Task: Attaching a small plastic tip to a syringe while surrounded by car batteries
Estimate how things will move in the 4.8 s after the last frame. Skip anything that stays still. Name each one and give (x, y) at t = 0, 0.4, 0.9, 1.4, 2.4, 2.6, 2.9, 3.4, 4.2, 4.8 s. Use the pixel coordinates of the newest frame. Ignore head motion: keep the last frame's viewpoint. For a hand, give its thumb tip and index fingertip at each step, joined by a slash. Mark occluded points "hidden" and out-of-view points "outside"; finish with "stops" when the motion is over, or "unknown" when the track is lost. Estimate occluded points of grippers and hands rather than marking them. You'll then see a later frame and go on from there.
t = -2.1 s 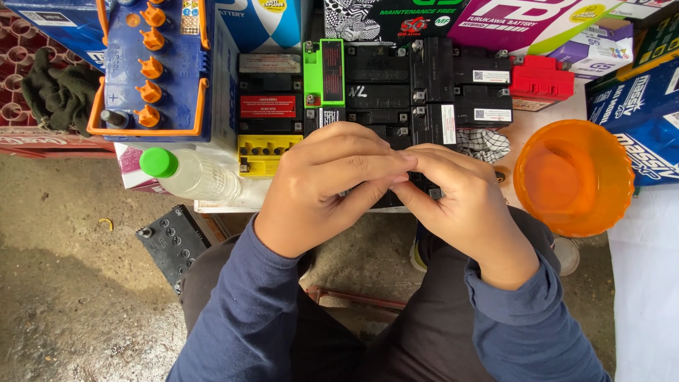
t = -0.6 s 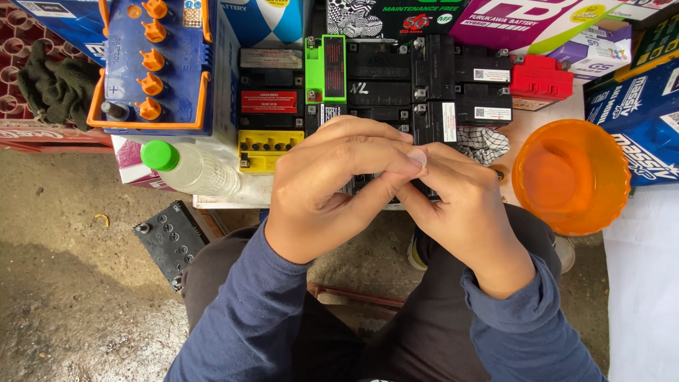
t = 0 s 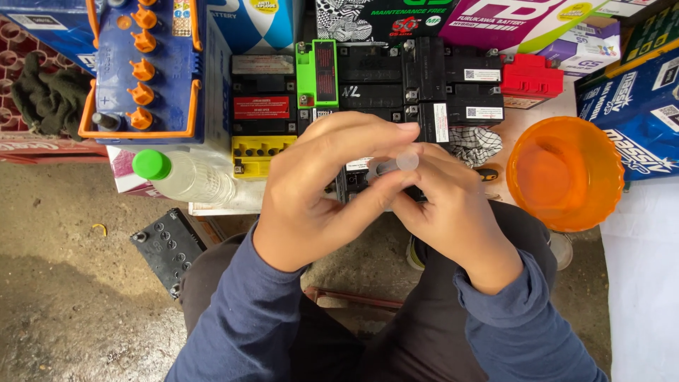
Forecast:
clear plastic syringe: (390, 166) (390, 159) (396, 160) (401, 153) (383, 159) hidden hidden hidden hidden (409, 148)
left hand: (404, 169)/(404, 128) (381, 161)/(374, 103) (394, 168)/(408, 136) (398, 165)/(406, 132) (368, 155)/(384, 140) (366, 161)/(382, 146) (366, 172)/(373, 161) (365, 177)/(374, 165) (371, 161)/(349, 177) (381, 178)/(399, 139)
right hand: (384, 177)/(379, 170) (382, 172)/(386, 158) (388, 169)/(396, 164) (389, 167)/(389, 152) (367, 170)/(369, 163) (366, 170)/(368, 160) (368, 171)/(371, 162) (364, 175)/(366, 163) (364, 174)/(366, 166) (394, 156)/(393, 142)

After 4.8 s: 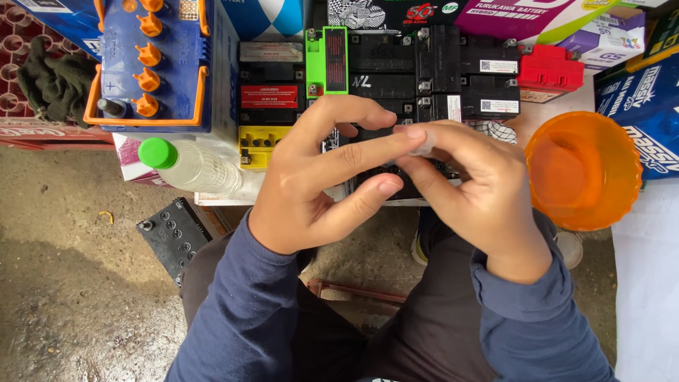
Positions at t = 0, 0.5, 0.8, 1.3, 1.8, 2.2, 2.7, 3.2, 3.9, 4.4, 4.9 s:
clear plastic syringe: (420, 144) (443, 151) (446, 156) (441, 165) (444, 161) (447, 158) (450, 154) (456, 153) (451, 158) (452, 154) (503, 136)
left hand: (393, 175)/(413, 134) (429, 159)/(452, 132) (441, 158)/(462, 144) (440, 160)/(459, 160) (451, 168)/(463, 165) (446, 169)/(459, 168) (462, 155)/(459, 148) (475, 155)/(462, 139) (476, 180)/(469, 73) (372, 216)/(388, 132) (370, 224)/(380, 126)
right hand: (405, 152)/(404, 137) (437, 165)/(437, 136) (434, 169)/(437, 147) (435, 168)/(437, 152) (434, 173)/(439, 154) (431, 171)/(440, 157) (437, 164)/(437, 156) (434, 165)/(432, 158) (435, 177)/(425, 161) (426, 168)/(428, 146) (466, 156)/(481, 105)

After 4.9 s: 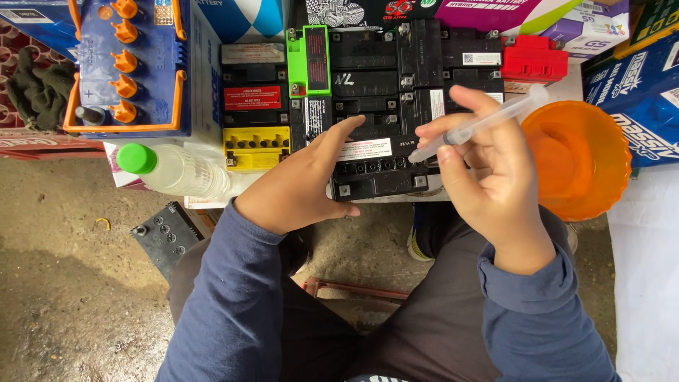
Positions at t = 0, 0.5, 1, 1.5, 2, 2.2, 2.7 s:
clear plastic syringe: (477, 125) (520, 112) (435, 149) (367, 160) (351, 168) (352, 166) (450, 103)
left hand: (356, 218)/(361, 120) (354, 212)/(360, 142) (354, 225)/(352, 112) (348, 221)/(342, 148) (349, 221)/(336, 164) (349, 221)/(338, 156) (344, 224)/(335, 153)
right hand: (442, 147)/(455, 95) (505, 131)/(495, 121) (499, 122)/(422, 179) (391, 135)/(355, 173) (350, 151)/(350, 162) (350, 156)/(352, 152) (461, 90)/(462, 44)

